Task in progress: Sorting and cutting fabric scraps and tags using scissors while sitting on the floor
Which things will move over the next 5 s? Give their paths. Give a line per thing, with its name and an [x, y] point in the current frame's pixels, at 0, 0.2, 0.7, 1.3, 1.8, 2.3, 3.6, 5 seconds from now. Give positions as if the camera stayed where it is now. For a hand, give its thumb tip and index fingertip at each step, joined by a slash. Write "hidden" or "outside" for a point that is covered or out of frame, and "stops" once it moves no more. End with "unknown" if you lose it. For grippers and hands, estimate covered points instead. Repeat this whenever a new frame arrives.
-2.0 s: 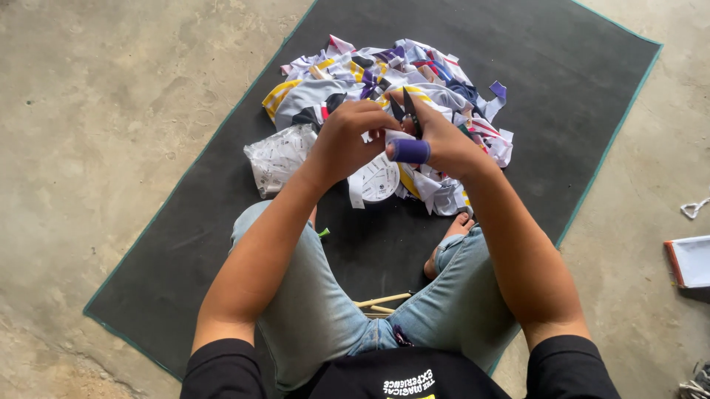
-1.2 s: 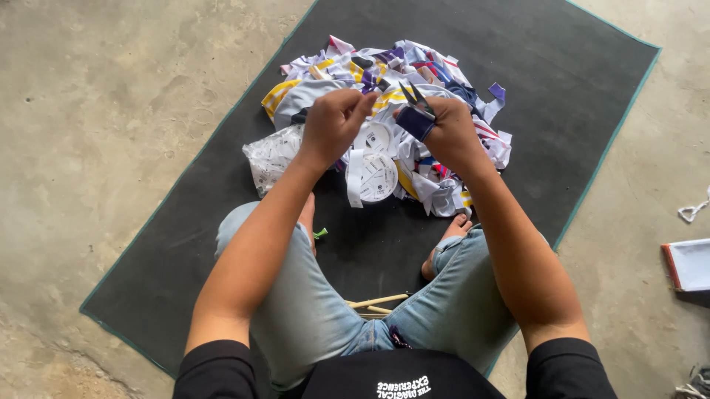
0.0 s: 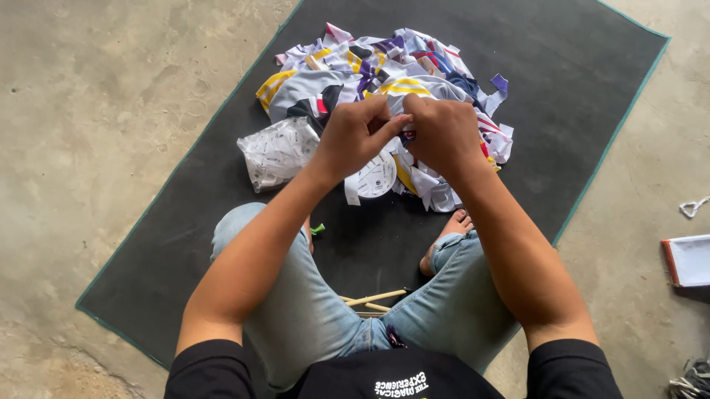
black thread snips: [410, 113] [409, 114] [407, 116] [446, 100] [454, 84] [467, 81] [441, 115] [485, 78]
purple and white fabric strip: [407, 135] [404, 132] [411, 128] [438, 110] [443, 96] [455, 94] [430, 133] [465, 102]
white printed label ribbon: [352, 191] [352, 191] [352, 191] [352, 186] [349, 178] [358, 127] [367, 58] [421, 112]
left hand: [404, 117]/[385, 131] [400, 114]/[382, 131] [396, 124]/[384, 129] [354, 180]/[342, 170] [353, 186]/[337, 175] [373, 129]/[369, 121] [385, 79]/[372, 101] [412, 139]/[410, 73]
right hand: [415, 132]/[409, 106] [409, 131]/[409, 113] [420, 123]/[415, 112] [451, 107]/[441, 94] [441, 89]/[438, 86] [453, 84]/[460, 98] [414, 129]/[418, 117] [447, 82]/[425, 79]

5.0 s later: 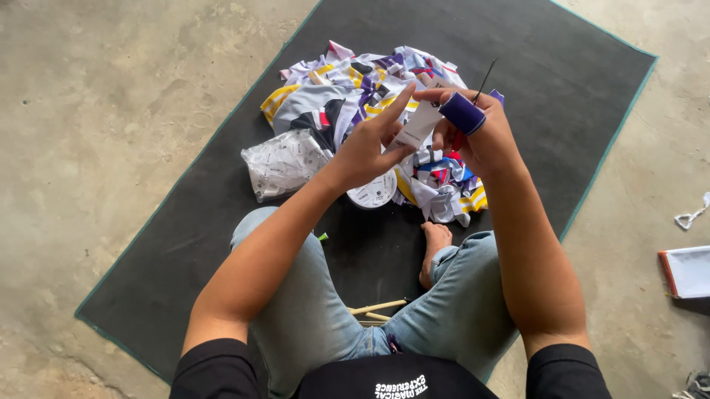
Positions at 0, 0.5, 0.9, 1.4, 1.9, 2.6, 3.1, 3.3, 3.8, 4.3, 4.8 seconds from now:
black thread snips: [480, 91] [488, 97] [478, 109] [422, 163] [412, 127] [414, 117] [434, 123] [436, 122] [421, 122] [418, 132] [469, 106]
purple and white fabric strip: [463, 113] [475, 117] [464, 131] [430, 182] [416, 153] [425, 140] [433, 143] [438, 138] [433, 131] [424, 133] [450, 128]
white printed label ribbon: [420, 122] [428, 131] [401, 126] [400, 142] [386, 126] [383, 117] [384, 123] [386, 130] [387, 130] [388, 129] [396, 125]
left hand: [412, 149]/[410, 86] [411, 171]/[435, 148] [406, 150]/[421, 110] [412, 156]/[421, 137] [395, 125]/[398, 120] [390, 115]/[392, 94] [385, 136]/[394, 89] [388, 144]/[399, 96] [393, 150]/[400, 95] [393, 153]/[396, 94] [396, 156]/[401, 90]
right hand: [445, 94]/[424, 91] [455, 102]/[433, 98] [448, 122]/[450, 105] [417, 180]/[408, 187] [419, 141]/[418, 113] [416, 126]/[415, 114] [437, 137]/[446, 140] [447, 134]/[450, 121] [441, 123]/[433, 103] [434, 121]/[430, 116] [436, 115]/[432, 117]

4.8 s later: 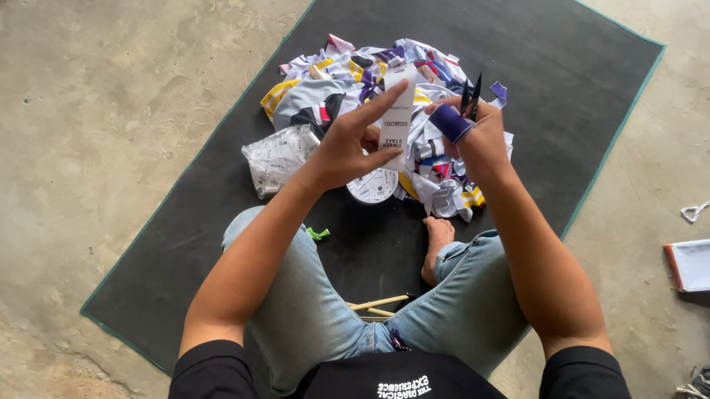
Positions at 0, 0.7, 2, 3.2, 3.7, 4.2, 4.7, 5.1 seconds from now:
black thread snips: [470, 100] [512, 86] [476, 103] [423, 137] stops
purple and white fabric strip: [450, 122] [480, 107] [456, 119] [423, 147] stops
white printed label ribbon: [396, 120] [426, 134] [401, 123] [396, 136] stops
left hand: [396, 151]/[400, 84] [406, 175]/[412, 99] [399, 153]/[420, 110] [404, 157]/[414, 102] [406, 161]/[418, 105] stops
right hand: [437, 109]/[432, 111] [464, 88]/[470, 100] [441, 104]/[442, 96] [434, 136]/[430, 126] [426, 133]/[431, 126] stops

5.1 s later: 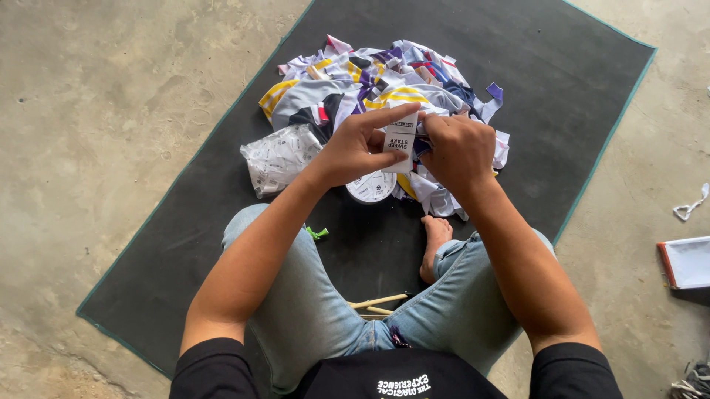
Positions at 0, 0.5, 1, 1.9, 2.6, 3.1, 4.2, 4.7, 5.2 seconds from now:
black thread snips: [422, 135] [419, 135] [419, 135] [416, 134] [415, 136] [415, 136] [445, 106] [426, 158] [371, 175]
purple and white fabric strip: [423, 145] [421, 144] [421, 144] [420, 143] [419, 145] [418, 146] [427, 127] [432, 174] [378, 189]
white printed label ribbon: [401, 136] [399, 136] [400, 136] [398, 138] [400, 138] [398, 139] [388, 122] [332, 115] [278, 108]
left hand: [404, 160]/[417, 104] [404, 160]/[417, 105] [405, 159]/[416, 102] [403, 158]/[415, 103] [403, 160]/[415, 104] [403, 161]/[416, 103] [388, 150]/[404, 92] [335, 91]/[334, 88] [242, 69]/[258, 92]
right hand: [424, 132]/[429, 127] [424, 130]/[430, 128] [423, 131]/[430, 130] [422, 129]/[430, 131] [418, 131]/[430, 137] [418, 132]/[429, 136] [412, 115]/[406, 112] [436, 175]/[445, 170] [387, 183]/[388, 186]

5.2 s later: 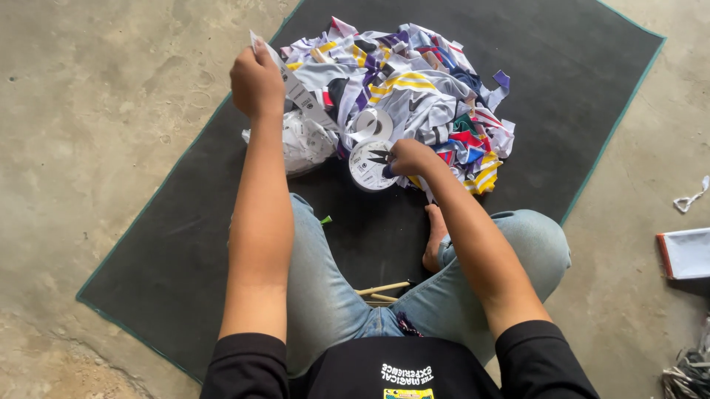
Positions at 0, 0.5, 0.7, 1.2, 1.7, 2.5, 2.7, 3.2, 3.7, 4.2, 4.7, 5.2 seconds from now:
black thread snips: [382, 157] [373, 148] [383, 157] [386, 160] [381, 175] [371, 184] [369, 192] [371, 184] [377, 182] [399, 104] [446, 78] [473, 89]
purple and white fabric strip: [388, 172] [370, 161] [379, 170] [380, 173] [380, 186] [374, 193] [377, 194] [375, 189] [380, 160] [389, 119] [433, 102] [464, 105]
white printed label ribbon: [291, 84] [304, 91] [306, 96] [312, 98] [315, 100] [318, 101] [317, 101] [318, 102] [319, 101] [368, 76] [414, 53] [411, 63]
left hand: [255, 42]/[269, 67] [269, 42]/[281, 68] [275, 41]/[286, 68] [288, 45]/[292, 68] [297, 50]/[299, 73] [300, 52]/[301, 75] [300, 52]/[301, 75] [300, 53]/[302, 76] [303, 53]/[304, 75] [376, 46]/[349, 71] [416, 43]/[417, 65] [412, 53]/[411, 74]
right hand: [398, 167]/[399, 169] [362, 162]/[375, 165] [372, 171]/[381, 171] [373, 172]/[382, 171] [381, 188]/[382, 186] [378, 195]/[372, 192] [379, 202]/[379, 194] [378, 192]/[373, 180] [388, 191]/[386, 185] [383, 115]/[382, 108] [420, 94]/[414, 93] [454, 88]/[447, 89]

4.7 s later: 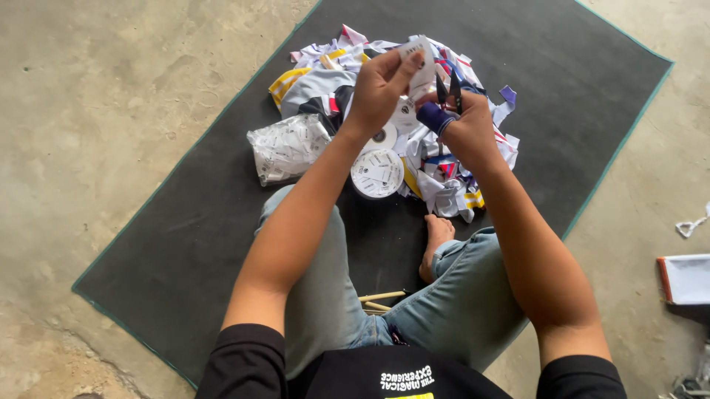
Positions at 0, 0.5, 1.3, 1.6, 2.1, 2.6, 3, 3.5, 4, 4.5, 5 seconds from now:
black thread snips: [449, 94] [475, 107] [462, 82] [459, 88] [489, 79] [457, 89] [432, 100] [405, 160] [462, 88] [551, 80] [544, 83]
purple and white fabric strip: [435, 117] [465, 122] [443, 125] [449, 118] [453, 113] [449, 114] [457, 108] [444, 87] [420, 91] [436, 84] [523, 96]
white printed label ribbon: [418, 69] [414, 79] [404, 93] [409, 106] [404, 117] [414, 123] [432, 138] [420, 109] [359, 70] [313, 53] [287, 30]
left hand: [420, 59]/[420, 80] [415, 70]/[414, 89] [407, 66]/[424, 82] [449, 129]/[436, 115] [440, 143]/[426, 133] [443, 135]/[446, 116] [434, 129]/[445, 108] [428, 92]/[437, 85] [376, 66]/[384, 46] [319, 58]/[324, 69] [323, 23]/[266, 5]
right hand: [422, 108]/[417, 107] [456, 105]/[449, 105] [453, 87]/[438, 66] [434, 107]/[437, 74] [448, 90]/[466, 68] [447, 85]/[421, 95] [438, 99]/[423, 107] [416, 131]/[415, 136] [436, 109]/[436, 99] [527, 90]/[528, 77] [522, 99]/[516, 94]

